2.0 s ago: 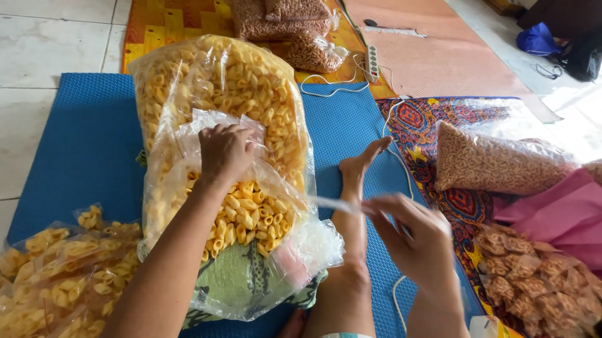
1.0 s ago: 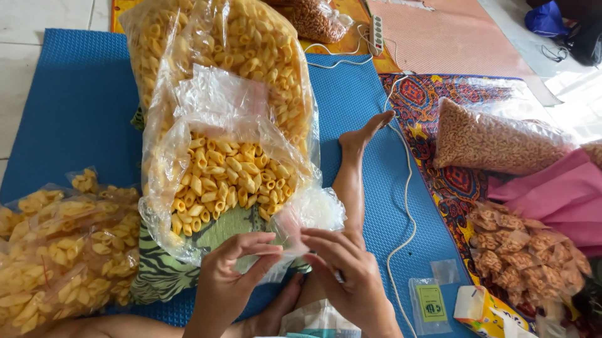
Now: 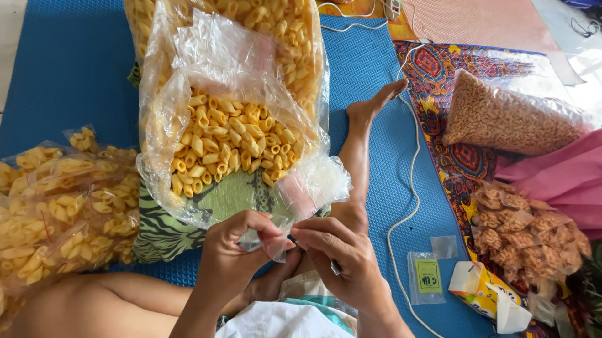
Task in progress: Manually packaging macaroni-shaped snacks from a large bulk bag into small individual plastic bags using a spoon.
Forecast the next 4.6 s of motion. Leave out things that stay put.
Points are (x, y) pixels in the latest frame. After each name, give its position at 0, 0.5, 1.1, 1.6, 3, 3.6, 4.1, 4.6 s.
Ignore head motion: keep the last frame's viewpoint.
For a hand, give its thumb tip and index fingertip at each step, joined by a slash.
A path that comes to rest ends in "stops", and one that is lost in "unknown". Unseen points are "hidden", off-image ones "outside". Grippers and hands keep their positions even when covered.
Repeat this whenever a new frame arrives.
metal spoon: (335, 267) (341, 262) (315, 270) (351, 220) (226, 125) (287, 189) (312, 228) (268, 222)
small clear zip bag: (268, 240) (277, 234) (273, 244) (271, 245) (209, 248) (195, 229) (194, 209) (190, 204)
left hand: (285, 247)/(275, 240) (277, 242)/(273, 230) (277, 252)/(273, 227) (268, 267)/(266, 226) (240, 253)/(235, 227) (228, 232)/(215, 199) (229, 207)/(211, 178) (228, 205)/(208, 173)
right hand: (308, 248)/(292, 236) (311, 239)/(301, 225) (299, 258)/(285, 241) (303, 258)/(286, 249) (235, 152)/(228, 142) (288, 194)/(279, 181) (307, 225)/(308, 212) (269, 218)/(266, 215)

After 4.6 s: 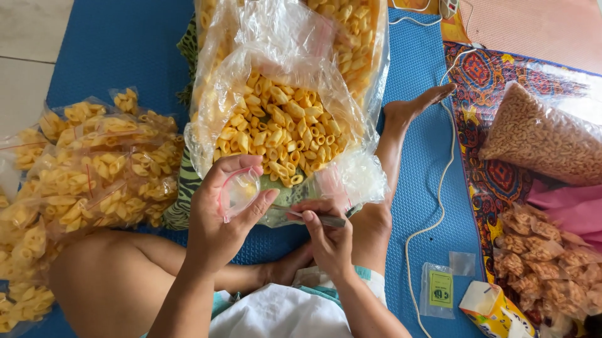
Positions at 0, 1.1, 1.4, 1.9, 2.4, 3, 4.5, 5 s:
metal spoon: (306, 218) (344, 183) (359, 181) (342, 200) (340, 203) (334, 205) (345, 193) (326, 213)
small clear zip bag: (239, 192) (296, 174) (288, 171) (255, 160) (251, 167) (239, 176) (271, 176) (267, 172)
left hand: (275, 198)/(259, 163) (313, 189)/(312, 141) (313, 188)/(305, 139) (286, 164)/(271, 126) (282, 168)/(266, 133) (276, 178)/(258, 137) (298, 191)/(284, 139) (288, 193)/(282, 138)
right hand: (308, 214)/(304, 210) (324, 188)/(324, 171) (360, 195)/(355, 182) (354, 196)/(355, 184) (360, 195)/(354, 191) (347, 196)/(339, 199) (365, 199)/(357, 191) (331, 240)/(328, 220)

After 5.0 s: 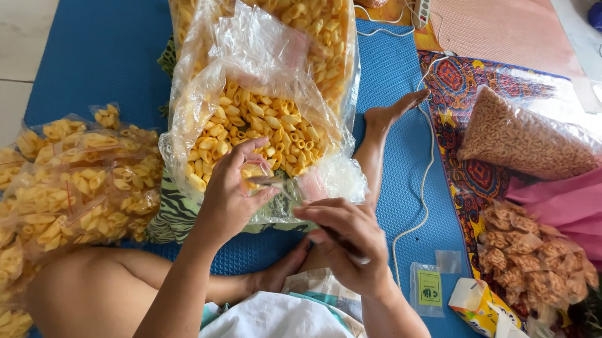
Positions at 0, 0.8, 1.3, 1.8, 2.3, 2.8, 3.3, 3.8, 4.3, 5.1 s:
metal spoon: (306, 208) (305, 189) (311, 186) (307, 182) (310, 189) (308, 193) (284, 193) (304, 173) (334, 164) (291, 197)
small clear zip bag: (252, 176) (234, 171) (232, 171) (246, 177) (238, 170) (225, 166) (221, 161) (222, 162) (258, 165) (222, 154)
left hand: (273, 195)/(265, 142) (261, 183)/(243, 135) (259, 184)/(241, 137) (280, 188)/(263, 134) (267, 186)/(253, 129) (254, 178)/(235, 126) (250, 174)/(231, 124) (251, 174)/(229, 123) (281, 175)/(264, 126) (254, 158)/(226, 111)
right hand: (312, 234)/(308, 215) (319, 185)/(320, 176) (335, 183)/(333, 174) (324, 185)/(325, 174) (336, 207)/(338, 191) (329, 185)/(325, 176) (295, 186)/(292, 178) (333, 170)/(328, 162) (370, 162)/(363, 152) (309, 191)/(302, 184)

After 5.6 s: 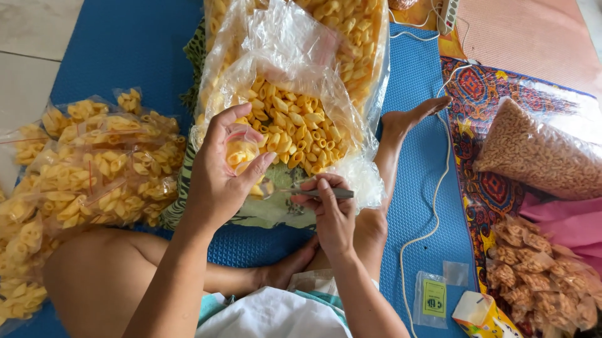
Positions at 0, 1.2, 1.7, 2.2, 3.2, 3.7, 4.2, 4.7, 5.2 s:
metal spoon: (299, 192) (358, 187) (295, 187) (311, 181) (347, 187) (375, 209) (362, 235) (361, 235) (365, 240)
small clear zip bag: (242, 152) (257, 156) (241, 154) (239, 154) (286, 168) (293, 176) (311, 230) (304, 239) (311, 236)
left hand: (273, 155)/(251, 107) (279, 162)/(258, 113) (272, 156)/(247, 110) (270, 157)/(244, 109) (307, 186)/(296, 125) (309, 201)/(316, 137) (323, 245)/(341, 182) (318, 266)/(327, 190) (301, 237)/(295, 237)
right hand: (326, 183)/(319, 178) (388, 196)/(388, 183) (317, 179)/(310, 174) (340, 176)/(333, 172) (356, 208)/(362, 183) (404, 232)/(418, 215) (336, 228)/(331, 219) (330, 230)/(330, 228) (339, 225)/(341, 224)

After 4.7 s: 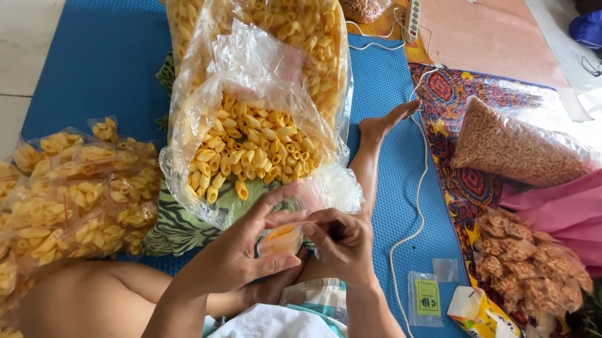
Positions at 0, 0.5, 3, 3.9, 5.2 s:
metal spoon: (337, 231) (341, 235) (366, 216) (358, 276) (328, 287)
small clear zip bag: hidden hidden hidden (300, 238) (275, 278)
left hand: (293, 262)/(297, 189) (276, 236)/(271, 237) (72, 230)/(34, 212) (291, 243)/(287, 237) (296, 310)/(296, 264)
right hand: (307, 229)/(307, 226) (316, 224)/(318, 223) (349, 212)/(341, 205) (324, 252)/(318, 241) (299, 306)/(291, 298)

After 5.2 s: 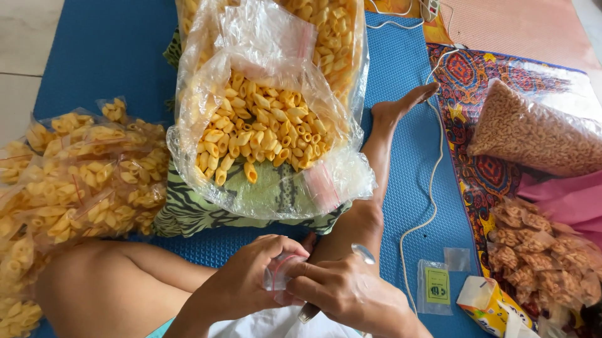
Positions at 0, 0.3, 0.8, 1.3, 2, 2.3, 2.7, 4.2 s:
metal spoon: (334, 284) (345, 220) (307, 178) (273, 190) (273, 183) (304, 171) (340, 170) (258, 178)
small clear zip bag: (280, 272) (247, 263) (209, 238) (207, 232) (208, 234) (227, 211) (251, 180) (205, 154)
left hand: (301, 305)/(301, 258) (278, 284)/(265, 241) (243, 249)/(222, 206) (242, 244)/(219, 201) (244, 241)/(221, 205) (262, 223)/(239, 186) (275, 194)/(258, 154) (248, 158)/(228, 133)
right hand: (304, 302)/(296, 293) (355, 221)/(334, 216) (334, 167)/(326, 167) (297, 176)/(291, 178) (295, 174)/(287, 176) (343, 160)/(330, 165) (388, 143)/(372, 155) (269, 167)/(261, 170)

